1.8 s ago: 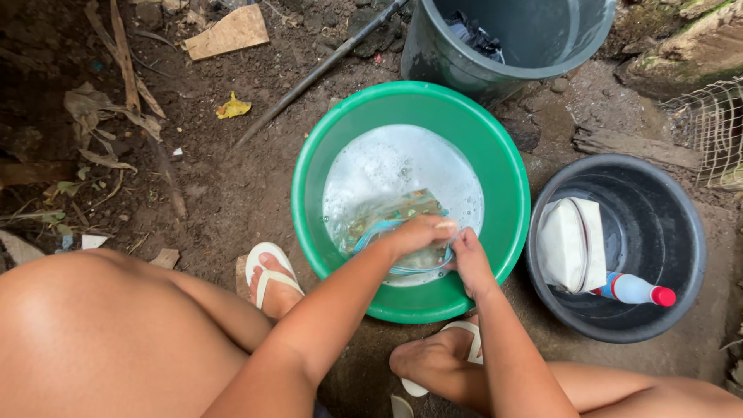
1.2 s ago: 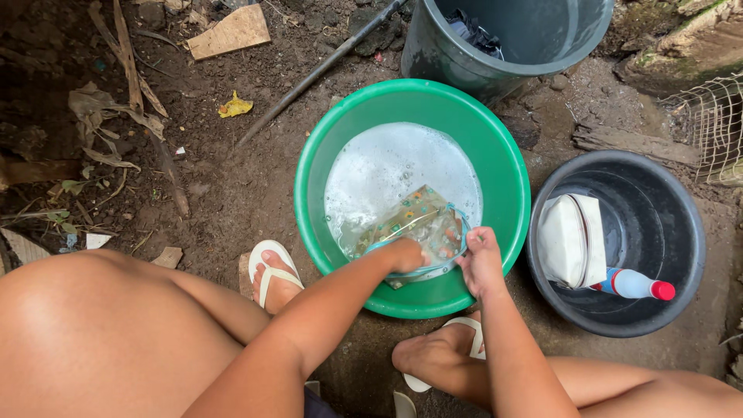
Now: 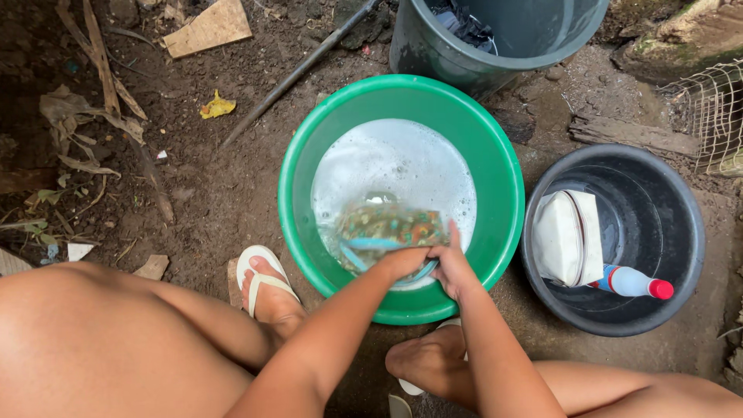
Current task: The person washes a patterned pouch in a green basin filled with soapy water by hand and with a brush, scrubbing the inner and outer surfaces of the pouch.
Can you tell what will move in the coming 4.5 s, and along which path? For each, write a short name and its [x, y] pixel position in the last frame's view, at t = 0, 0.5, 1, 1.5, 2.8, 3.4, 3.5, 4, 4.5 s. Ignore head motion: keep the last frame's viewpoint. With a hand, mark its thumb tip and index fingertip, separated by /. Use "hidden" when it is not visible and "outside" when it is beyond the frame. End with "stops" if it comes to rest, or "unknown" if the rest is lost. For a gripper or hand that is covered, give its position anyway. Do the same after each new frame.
clear patterned pouch with blue zipper: [389, 236] [378, 232] [372, 228] [378, 234] [383, 236] [387, 237] [388, 235] [408, 226] [390, 226]
small beige scrub brush: hidden hidden hidden hidden hidden hidden hidden [412, 258] [426, 269]
left hand: [436, 246]/[438, 246] [402, 246]/[405, 229] [394, 222]/[411, 222] [409, 234]/[416, 228] [407, 250]/[400, 221] [391, 244]/[385, 211] [407, 258]/[406, 226] [395, 258]/[413, 243] [418, 279]/[429, 275]
right hand: [431, 252]/[447, 222] [434, 242]/[432, 237] [424, 257]/[425, 228] [419, 258]/[420, 234] [424, 254]/[424, 238] [439, 250]/[445, 237] [439, 242]/[424, 241] [449, 242]/[431, 236] [427, 244]/[418, 243]

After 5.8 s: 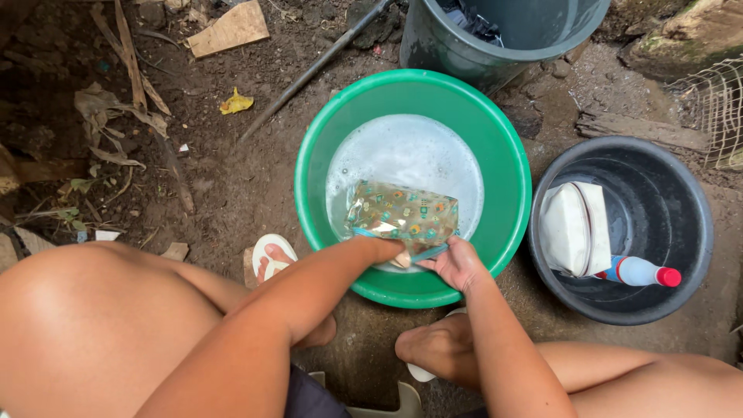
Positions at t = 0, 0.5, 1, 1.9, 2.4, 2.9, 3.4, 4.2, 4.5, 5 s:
clear patterned pouch with blue zipper: [402, 218] [405, 215] [398, 216] [409, 210] [421, 207] [429, 201] [439, 192] [409, 217] [395, 220] [392, 219]
small beige scrub brush: [402, 258] [421, 257] [418, 255] [427, 243] [418, 245] [435, 245] [446, 226] hidden hidden hidden
left hand: [411, 250]/[412, 246] [421, 243]/[429, 233] [416, 252]/[422, 247] [420, 249]/[434, 235] [421, 233]/[418, 237] [437, 245]/[442, 248] [433, 233]/[448, 219] [408, 234]/[392, 206] [405, 226]/[398, 204] [397, 232]/[385, 203]
right hand: [444, 234]/[424, 230] [444, 234]/[425, 228] [442, 236]/[422, 232] [445, 227]/[441, 218] [466, 220]/[455, 211] [475, 210]/[465, 199] [481, 206]/[473, 192] [423, 245]/[440, 219] [412, 251]/[425, 223] [417, 247]/[438, 208]

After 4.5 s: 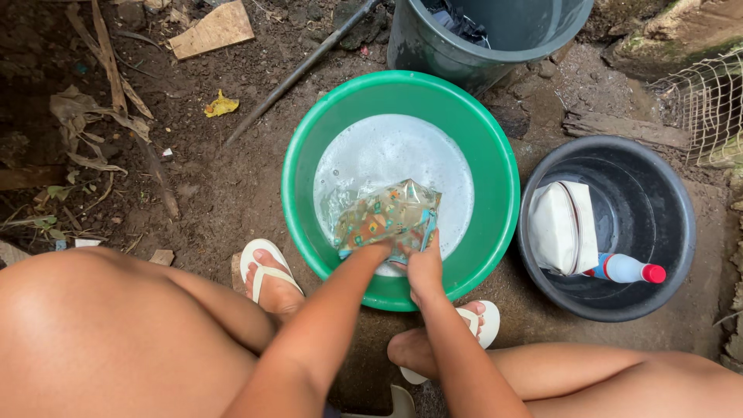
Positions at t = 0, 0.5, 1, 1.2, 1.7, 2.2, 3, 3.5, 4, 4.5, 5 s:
clear patterned pouch with blue zipper: [389, 221] [386, 220] [392, 221] [398, 222] [398, 221] [402, 205] [393, 206] [403, 207] [416, 201] stops
small beige scrub brush: hidden hidden [425, 228] [417, 240] [429, 232] [416, 238] [426, 246] [418, 238] [410, 229] [413, 233] [450, 240]
left hand: [398, 226]/[391, 204] [391, 233]/[378, 203] [434, 231]/[432, 234] [420, 245]/[420, 241] [427, 253]/[423, 250] [404, 243]/[405, 241] [430, 256]/[419, 246] [427, 271]/[425, 260] [412, 268]/[427, 261] [415, 275]/[416, 262] [447, 273]/[446, 268]
right hand: [406, 251]/[419, 223] [411, 248]/[431, 209] [413, 264]/[415, 231] [425, 263]/[432, 228] [448, 228]/[424, 227] [436, 210]/[443, 181] [434, 232]/[431, 214] [447, 231]/[430, 223] [456, 222]/[444, 208] [454, 224]/[442, 209] [462, 217]/[446, 204]

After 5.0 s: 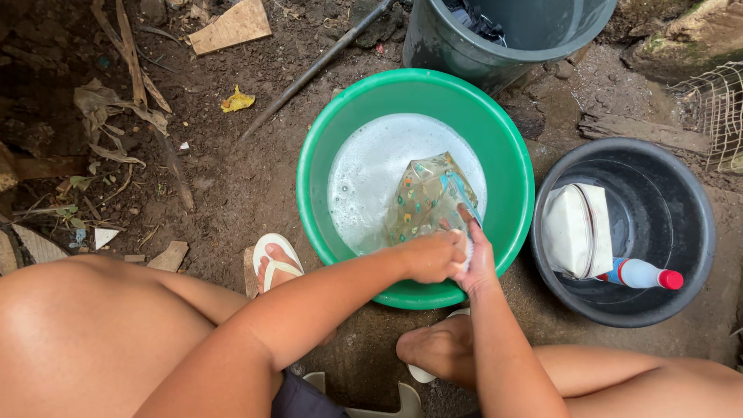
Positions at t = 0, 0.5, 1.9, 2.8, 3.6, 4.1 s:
clear patterned pouch with blue zipper: [432, 201] [436, 199] [408, 228] [402, 210] [395, 220] [389, 232]
small beige scrub brush: [460, 242] [459, 237] [434, 243] hidden hidden hidden
left hand: [456, 275]/[455, 269] [459, 280]/[462, 269] [441, 247]/[431, 255] [433, 232]/[436, 228] [451, 223]/[442, 233] [428, 254]/[420, 244]
right hand: [472, 219]/[457, 205] [476, 221]/[460, 206] [451, 221]/[453, 202] [453, 209]/[453, 211] [446, 236]/[445, 221] [440, 244]/[428, 221]

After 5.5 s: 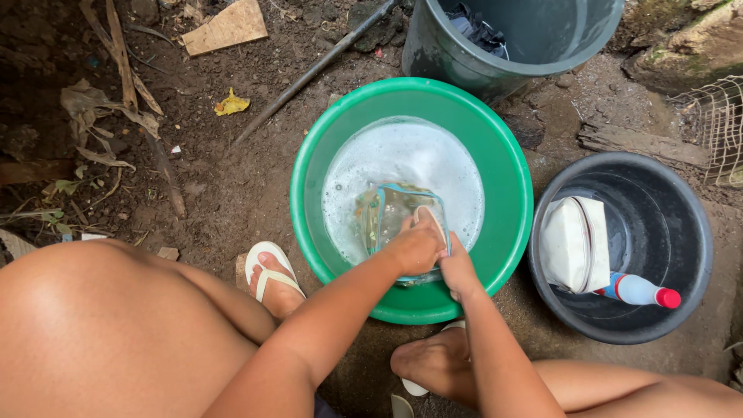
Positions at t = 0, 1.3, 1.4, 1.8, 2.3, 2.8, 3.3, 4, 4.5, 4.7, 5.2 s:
clear patterned pouch with blue zipper: [398, 225] [386, 230] [389, 231] [387, 235] [392, 245] [406, 242] [399, 240] stops
small beige scrub brush: [427, 219] hidden hidden hidden [408, 241] [437, 255] [440, 249] hidden hidden hidden [435, 246]
left hand: [436, 255]/[435, 255] [395, 227]/[394, 215] [399, 234]/[395, 222] [397, 231]/[393, 224] [420, 262]/[427, 253] [436, 273]/[436, 246] [446, 247]/[443, 235] [415, 239]/[397, 237] [423, 258]/[419, 247] [400, 245]/[399, 237] [437, 250]/[436, 246]
right hand: [437, 251]/[433, 230] [422, 267]/[417, 234] [429, 266]/[421, 232] [431, 265]/[421, 239] [445, 235]/[443, 235] [458, 235]/[436, 234] [462, 232]/[440, 231] [454, 228]/[434, 226] [450, 231]/[433, 231] [453, 234]/[435, 233] [446, 229]/[422, 235]

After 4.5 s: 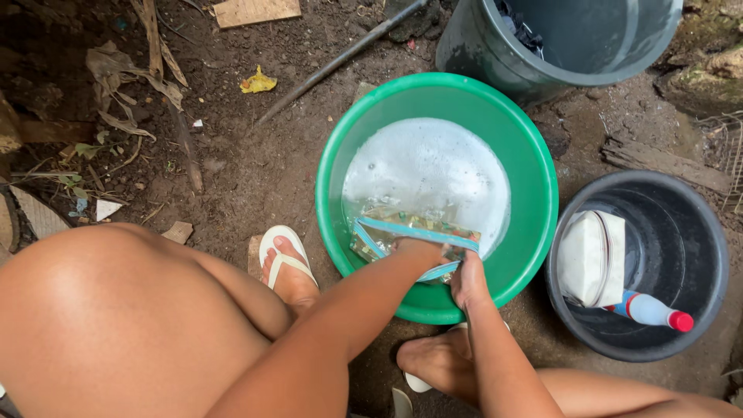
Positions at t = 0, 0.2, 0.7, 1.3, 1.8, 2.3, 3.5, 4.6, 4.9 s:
clear patterned pouch with blue zipper: [414, 242] [419, 239] [415, 240] [422, 248] [434, 246] [449, 243] [465, 231] [481, 234] [480, 236]
small beige scrub brush: hidden hidden [453, 249] [452, 255] [464, 262] hidden hidden hidden hidden
left hand: [441, 259]/[437, 248] [419, 244]/[417, 236] [455, 253]/[454, 248] [462, 260]/[459, 263] [467, 277]/[473, 254] [476, 273]/[477, 260] [477, 259]/[467, 256] [486, 281]/[489, 276] [490, 284]/[495, 279]
right hand: [472, 236]/[453, 233] [476, 239]/[456, 236] [469, 233]/[442, 237] [474, 229]/[452, 230] [495, 229]/[462, 229] [512, 235]/[471, 230] [524, 238]/[496, 223] [544, 250]/[522, 230] [537, 250]/[526, 230]

